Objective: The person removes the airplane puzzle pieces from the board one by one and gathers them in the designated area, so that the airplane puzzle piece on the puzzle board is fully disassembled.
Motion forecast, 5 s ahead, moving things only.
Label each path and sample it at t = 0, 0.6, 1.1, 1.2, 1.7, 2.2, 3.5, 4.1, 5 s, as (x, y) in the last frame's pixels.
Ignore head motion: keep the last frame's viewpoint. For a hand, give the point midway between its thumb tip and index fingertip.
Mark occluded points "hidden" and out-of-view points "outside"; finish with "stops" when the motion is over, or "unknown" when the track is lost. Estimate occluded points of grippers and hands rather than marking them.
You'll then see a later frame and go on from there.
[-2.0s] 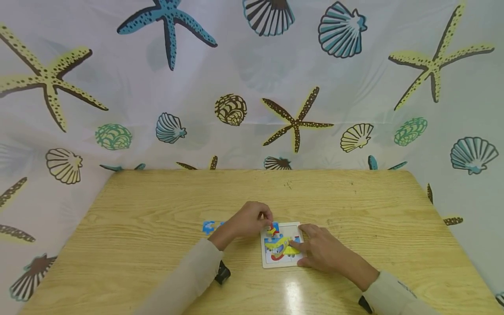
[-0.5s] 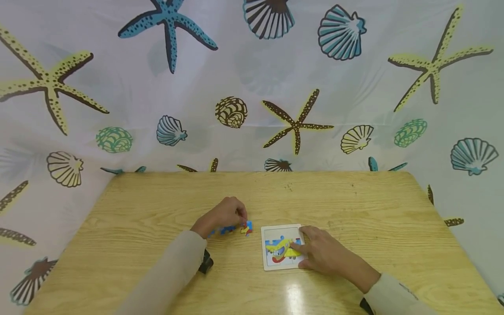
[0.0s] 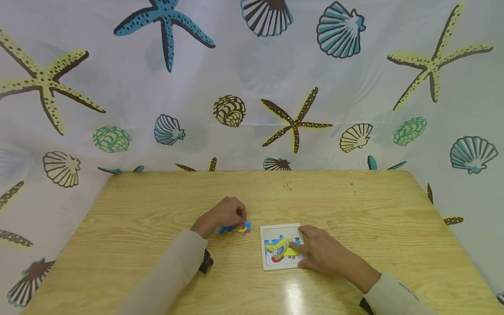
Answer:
blue puzzle piece with yellow wing: (271, 245) (271, 245) (271, 245) (271, 245) (271, 245) (271, 245) (271, 245) (272, 245) (260, 243)
left hand: (233, 215) (231, 215) (231, 214) (232, 214) (241, 221) (253, 232) (257, 239) (257, 233) (245, 228)
right hand: (276, 245) (276, 245) (276, 245) (275, 245) (276, 242) (270, 244) (264, 252) stops

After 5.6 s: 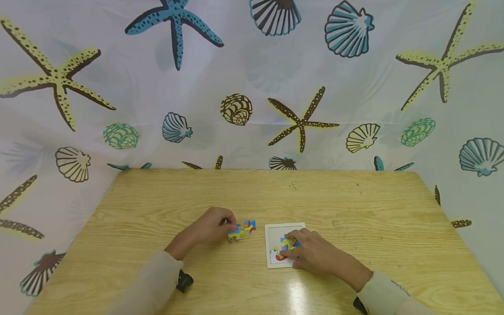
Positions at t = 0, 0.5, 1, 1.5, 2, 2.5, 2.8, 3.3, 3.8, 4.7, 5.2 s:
blue puzzle piece with yellow wing: (235, 234) (220, 237) (212, 240) stops
left hand: (225, 221) (212, 223) (205, 227) (205, 227) (205, 226) (208, 225) (218, 222) (236, 221) (254, 225) (271, 235) (271, 236)
right hand: (270, 249) (270, 250) (270, 249) (270, 249) (270, 249) (272, 249) (274, 248) (280, 242) stops

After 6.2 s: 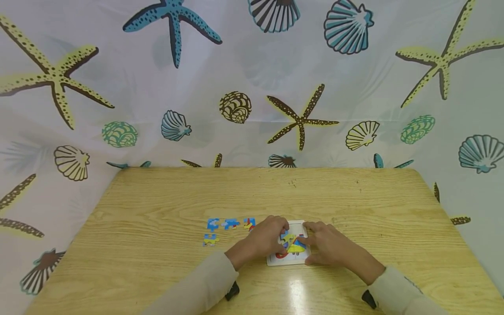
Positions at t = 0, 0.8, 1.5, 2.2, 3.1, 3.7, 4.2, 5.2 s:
yellow airplane body puzzle piece: (287, 241) (286, 243) (281, 244) (253, 240) (230, 239) stops
left hand: (272, 232) (275, 228) (269, 227) (240, 224) (221, 222) (220, 223) (223, 222) (258, 224)

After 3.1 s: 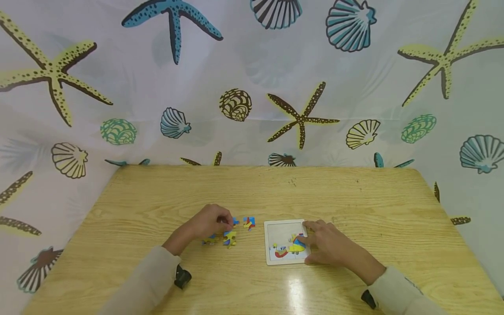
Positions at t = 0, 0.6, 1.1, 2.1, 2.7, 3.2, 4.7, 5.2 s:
left hand: (221, 221) (220, 222) (223, 220) (258, 223) (272, 227) (276, 231) (279, 232) (279, 225)

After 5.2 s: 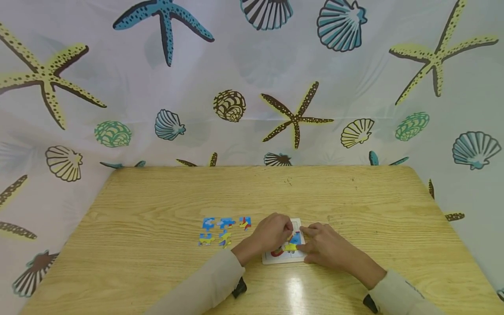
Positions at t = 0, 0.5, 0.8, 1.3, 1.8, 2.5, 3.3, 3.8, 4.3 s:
blue puzzle piece with orange-yellow tip: (295, 238) (293, 238) (288, 237) (270, 230) (252, 230) (244, 236) (244, 239) (245, 239) hidden
left hand: (275, 224) (274, 225) (268, 223) (254, 217) (238, 217) (231, 223) (230, 222) (235, 224) (247, 230)

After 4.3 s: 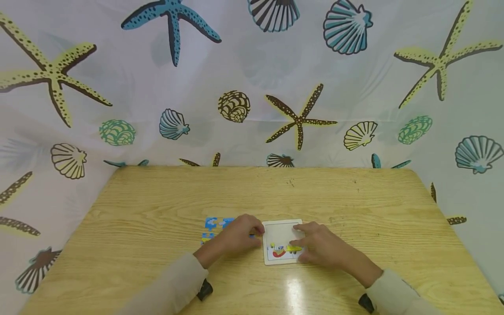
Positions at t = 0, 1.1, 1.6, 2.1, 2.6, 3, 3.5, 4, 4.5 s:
white puzzle piece with red nose: (274, 253) (274, 253) (276, 252) (276, 252) (276, 252) (273, 252) (260, 248) (238, 251) (219, 253)
left hand: (249, 230) (259, 243) (259, 243) (260, 242) (261, 235) (258, 234) (245, 230) (225, 232) (210, 233)

